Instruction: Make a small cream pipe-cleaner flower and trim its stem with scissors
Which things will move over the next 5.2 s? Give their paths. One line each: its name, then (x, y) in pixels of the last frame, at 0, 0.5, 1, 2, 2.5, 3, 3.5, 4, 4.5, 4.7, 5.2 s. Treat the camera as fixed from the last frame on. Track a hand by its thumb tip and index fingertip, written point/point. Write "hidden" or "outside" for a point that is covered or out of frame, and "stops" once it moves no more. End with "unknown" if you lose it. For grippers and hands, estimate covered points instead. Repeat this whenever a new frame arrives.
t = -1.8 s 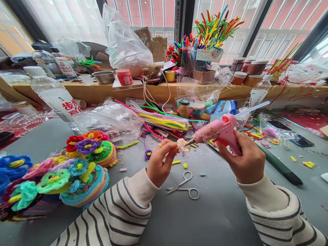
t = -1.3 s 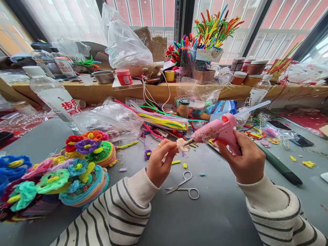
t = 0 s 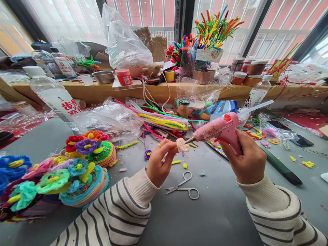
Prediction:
pink hot glue gun: (221, 128) (220, 128) (221, 128) (222, 128) (228, 124) (222, 127) (217, 130) (229, 129) (227, 139) (233, 142) (233, 142)
cream pipe-cleaner flower: (182, 145) (182, 144) (182, 144) (181, 143) (180, 142) (154, 127) (154, 127) (155, 127) (156, 128) (157, 128) (150, 124)
left hand: (176, 150)/(181, 152) (176, 150)/(180, 152) (176, 150)/(181, 152) (176, 149)/(180, 151) (174, 147)/(178, 150) (153, 133)/(158, 131) (154, 133)/(158, 131) (154, 134)/(158, 131) (156, 134)/(159, 131) (157, 133)/(161, 133) (154, 128)/(157, 132)

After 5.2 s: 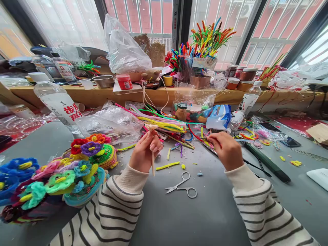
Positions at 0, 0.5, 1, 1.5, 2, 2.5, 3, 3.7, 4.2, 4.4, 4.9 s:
cream pipe-cleaner flower: (151, 127) (167, 135) (180, 146) (190, 158) (191, 159) (191, 159) (191, 159) (189, 158) (190, 159) (190, 159) (190, 156)
tiny yellow pipe-cleaner piece: (183, 166) (183, 166) (185, 165) (196, 155) (194, 157) (193, 157) (193, 158) (192, 156) (193, 158) (193, 158) (192, 155)
left hand: (155, 131)/(158, 134) (165, 140)/(168, 140) (176, 150)/(178, 156) (184, 160)/(188, 161) (186, 161)/(190, 162) (185, 161)/(190, 162) (185, 161)/(190, 162) (185, 160)/(188, 166) (186, 161)/(189, 166) (185, 161)/(190, 166) (184, 160)/(187, 161)
right hand: (210, 137)/(207, 139) (183, 163)/(182, 162) (186, 163)/(188, 164) (199, 155)/(201, 157) (198, 157)/(199, 158) (197, 159)/(198, 159) (196, 158)/(198, 160) (201, 154)/(199, 156) (196, 158)/(197, 159) (196, 158)/(196, 159) (202, 151)/(199, 152)

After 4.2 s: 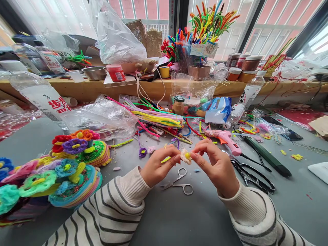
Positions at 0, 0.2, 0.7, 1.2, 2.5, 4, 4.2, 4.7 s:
left hand: (180, 158)/(184, 163) (180, 158)/(185, 163) (179, 157)/(183, 158) (179, 155)/(179, 155) (176, 154)/(178, 155) (180, 159)/(186, 160) stops
right hand: (192, 155)/(192, 156) (192, 155)/(192, 156) (199, 148)/(195, 148) (197, 149)/(195, 149) (189, 154)/(189, 154) (193, 154)/(191, 156) stops

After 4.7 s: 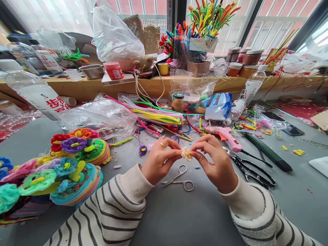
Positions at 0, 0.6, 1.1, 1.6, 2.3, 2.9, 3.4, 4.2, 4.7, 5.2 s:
cream pipe-cleaner flower: (187, 154) (172, 138) (158, 135) (131, 118) (134, 116) (139, 120) (139, 122) (141, 126) (136, 127) (135, 126)
tiny yellow pipe-cleaner piece: (187, 153) (173, 138) (158, 135) (147, 127) (134, 116) (139, 120) hidden hidden hidden hidden
small silver scissors: (177, 180) (177, 180) (177, 180) (177, 180) (181, 169) (167, 170) stops
red lighter: (156, 128) hidden hidden hidden hidden hidden (165, 123) (159, 135) (154, 141) (149, 141)
left hand: (179, 155)/(186, 156) (167, 144)/(169, 143) (161, 138)/(161, 136) (137, 121)/(140, 119) (137, 124)/(139, 122) (138, 125)/(138, 123) (139, 125)/(141, 114) (137, 122)/(133, 119) (131, 120)/(130, 120) (129, 120)/(127, 121)
right hand: (192, 151)/(190, 152) (190, 149)/(189, 150) (186, 153)/(186, 154) (181, 157)/(182, 160) (181, 154)/(183, 155) (152, 130)/(153, 132) (169, 129)/(168, 126) (157, 139)/(158, 137) (158, 132)/(150, 143) (152, 126)/(150, 148)

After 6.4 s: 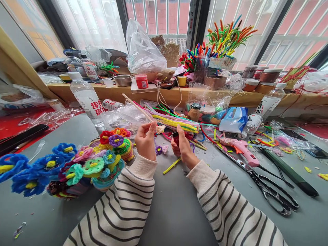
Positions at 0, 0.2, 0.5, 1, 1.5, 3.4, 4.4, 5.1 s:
right hand: (177, 127)/(177, 145) (180, 127)/(180, 144) (179, 129)/(180, 144) (180, 129)/(180, 143) (179, 131)/(179, 145) (173, 131)/(174, 150) stops

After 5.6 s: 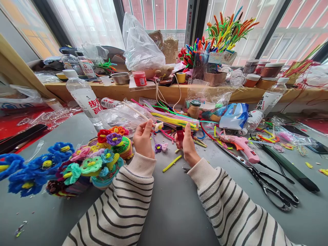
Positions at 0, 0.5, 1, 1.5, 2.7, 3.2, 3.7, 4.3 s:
cream pipe-cleaner flower: (158, 126) (156, 127) (157, 127) (164, 122) (170, 122) (170, 122) (179, 123) (172, 119)
small silver scissors: (186, 169) (186, 169) (186, 169) (186, 169) (197, 171) (195, 170) (196, 169) (200, 169)
left hand: (152, 121)/(150, 123) (151, 120)/(148, 123) (152, 121)/(150, 122) (163, 125)/(161, 122) (177, 132)/(166, 130) (175, 132)/(172, 130) (178, 133)/(177, 131) (173, 129)/(174, 130)

